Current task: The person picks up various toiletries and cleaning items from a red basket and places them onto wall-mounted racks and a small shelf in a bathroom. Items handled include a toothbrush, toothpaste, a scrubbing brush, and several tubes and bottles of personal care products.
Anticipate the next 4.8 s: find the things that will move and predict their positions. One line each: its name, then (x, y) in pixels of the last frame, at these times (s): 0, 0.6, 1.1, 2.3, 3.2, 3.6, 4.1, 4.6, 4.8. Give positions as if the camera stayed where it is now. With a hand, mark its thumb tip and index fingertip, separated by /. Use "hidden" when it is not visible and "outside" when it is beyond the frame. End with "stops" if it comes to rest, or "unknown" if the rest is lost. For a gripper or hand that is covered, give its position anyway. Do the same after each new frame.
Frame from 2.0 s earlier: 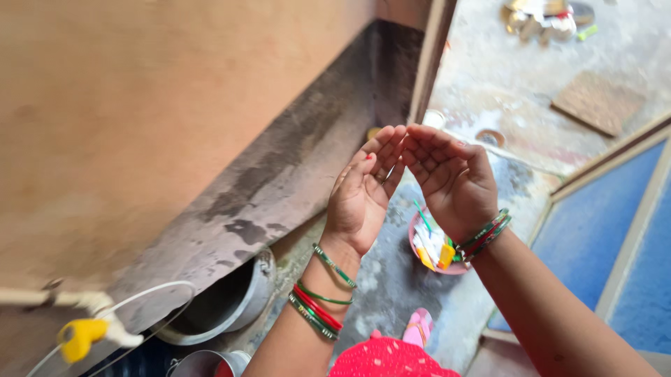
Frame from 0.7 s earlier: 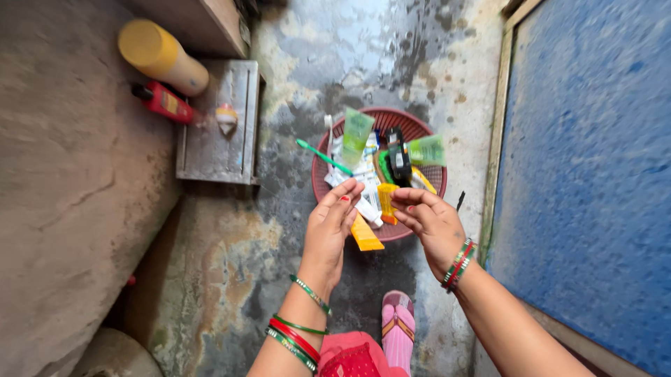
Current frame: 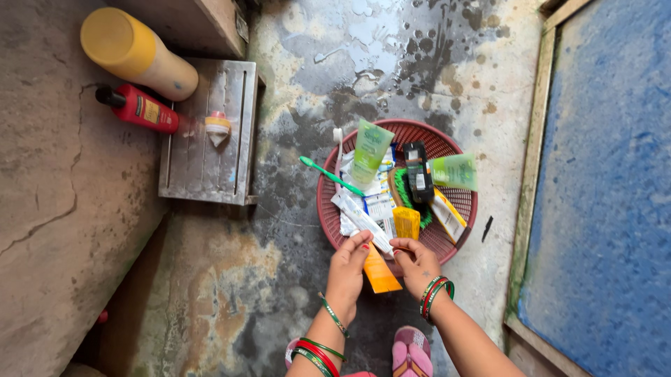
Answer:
blue and white Wheel detergent packet: (373, 197) (373, 197) (365, 192) (376, 163) (248, 265) (125, 252) (120, 188) (126, 183) (133, 181)
green Simple face wash tube: (369, 153) (369, 153) (369, 153) (359, 210) (354, 200) stops
left hand: (366, 247)/(371, 235) (373, 206)/(374, 191) (360, 206)/(358, 188) (356, 213)/(357, 211) (261, 294)/(268, 255) (155, 244)/(162, 233) (164, 205)/(163, 202) (165, 207)/(117, 213) (209, 220)/(173, 189)
right hand: (397, 253)/(392, 243) (385, 193)/(385, 178) (381, 164)/(377, 155) (430, 194)/(435, 191) (347, 262)/(345, 224) (199, 251)/(208, 216) (160, 190)/(138, 160) (218, 197)/(185, 173) (226, 209)/(198, 181)

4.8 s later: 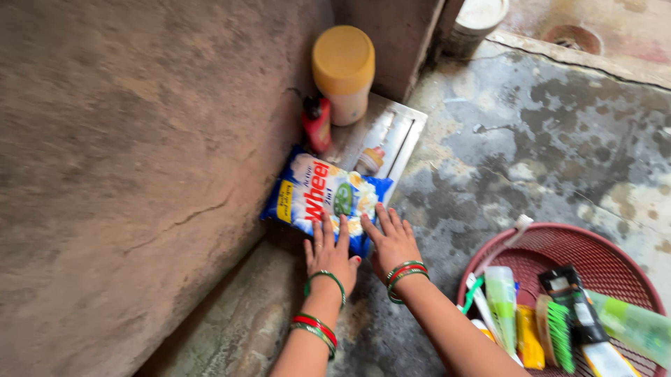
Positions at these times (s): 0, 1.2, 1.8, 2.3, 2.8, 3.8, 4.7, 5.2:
blue and white Wheel detergent packet: (326, 198) (353, 184) stops
small blue Rin soap packet: hidden hidden hidden (524, 291) outside hidden hidden hidden
left hand: (359, 261)/(340, 216) (520, 366)/(516, 333) (510, 361)/(513, 334) (516, 360)/(518, 333) outside/(660, 358) unknown
right hand: (378, 255)/(364, 217) (547, 315)/(548, 293) (532, 291)/(524, 277) (529, 306)/(538, 298) outside unknown

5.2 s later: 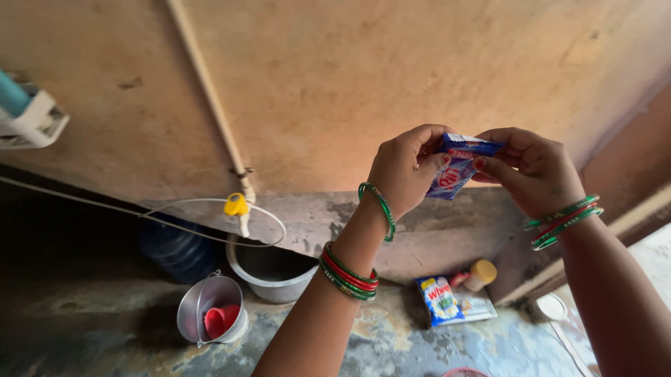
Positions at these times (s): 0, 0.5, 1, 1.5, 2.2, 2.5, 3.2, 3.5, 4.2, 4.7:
small blue Rin soap packet: (458, 164) (308, 102) (42, 13) outside outside outside outside outside outside outside
left hand: (444, 155)/(450, 136) (299, 97)/(302, 74) (42, 19)/outside outside outside outside outside outside outside (6, 64)/outside
right hand: (484, 161)/(477, 141) (338, 93)/(330, 74) (97, 10)/outside outside outside outside outside outside outside (19, 42)/(22, 26)

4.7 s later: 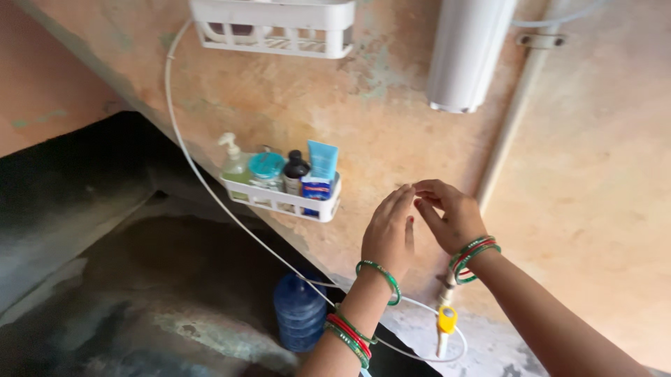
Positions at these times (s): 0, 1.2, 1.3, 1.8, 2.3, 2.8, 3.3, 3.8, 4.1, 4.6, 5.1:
left hand: (408, 219)/(409, 188) outside outside outside outside outside outside outside outside outside outside
right hand: (419, 201)/(418, 187) outside outside outside outside outside outside outside outside outside outside

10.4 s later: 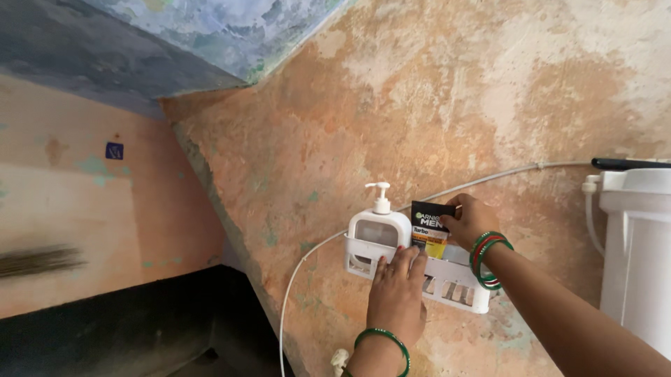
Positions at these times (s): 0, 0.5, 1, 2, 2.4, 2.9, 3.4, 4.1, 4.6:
black Garnier Men face wash tube: (430, 230) (430, 229) (435, 232) (466, 253) stops
light blue tube with white cap: outside outside outside outside outside outside (451, 376) (463, 357) (458, 210)
left hand: (418, 300)/(421, 255) (420, 302)/(422, 252) (421, 303)/(423, 253) (426, 305)/(430, 252) (429, 304)/(436, 254) (436, 340)/(441, 293) outside/(441, 341) (452, 358)/(450, 304) (404, 292)/(412, 248)
right hand: (442, 221)/(450, 211) (433, 236)/(445, 205) (438, 240)/(455, 197) (466, 294)/(462, 272) (462, 292)/(459, 272) (448, 331)/(445, 312) (461, 374)/(459, 358) (477, 332)/(475, 314) (484, 181)/(483, 167)

